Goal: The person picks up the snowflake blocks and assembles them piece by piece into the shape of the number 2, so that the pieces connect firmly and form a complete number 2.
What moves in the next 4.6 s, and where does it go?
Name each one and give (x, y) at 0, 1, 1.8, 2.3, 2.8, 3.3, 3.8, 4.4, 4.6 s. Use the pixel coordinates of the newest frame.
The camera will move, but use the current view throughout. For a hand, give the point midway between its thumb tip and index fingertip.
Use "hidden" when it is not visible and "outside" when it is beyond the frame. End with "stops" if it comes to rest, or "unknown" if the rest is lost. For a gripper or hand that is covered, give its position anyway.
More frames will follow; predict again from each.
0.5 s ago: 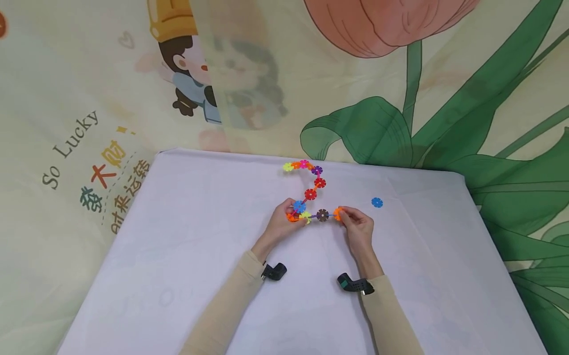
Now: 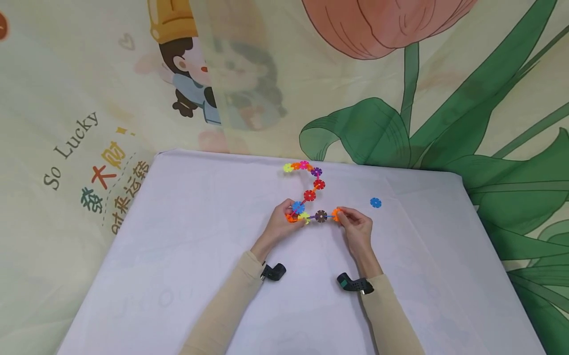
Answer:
blue snowflake block: (375, 202) (375, 202) (375, 202) (375, 202) (375, 202) (375, 202) (375, 202) (384, 181) (381, 184)
left hand: (302, 216) (306, 214) (303, 221) (306, 221) (309, 205) stops
right hand: (337, 210) (341, 210) (335, 209) (334, 210) (334, 199) (333, 197) (332, 199) (369, 185) (378, 189)

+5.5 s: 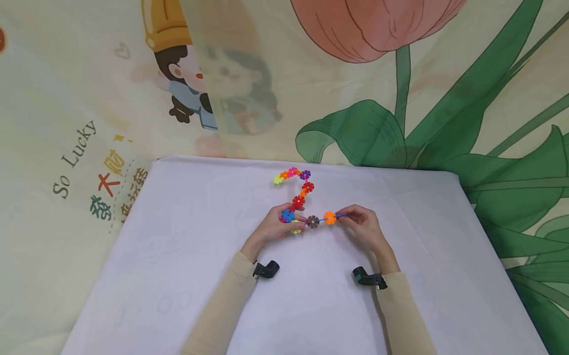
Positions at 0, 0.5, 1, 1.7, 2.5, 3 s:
blue snowflake block: (340, 216) (341, 218) (340, 222) (344, 222) (356, 229) hidden
right hand: (338, 218) (337, 222) (335, 224) (339, 224) (351, 230) unknown

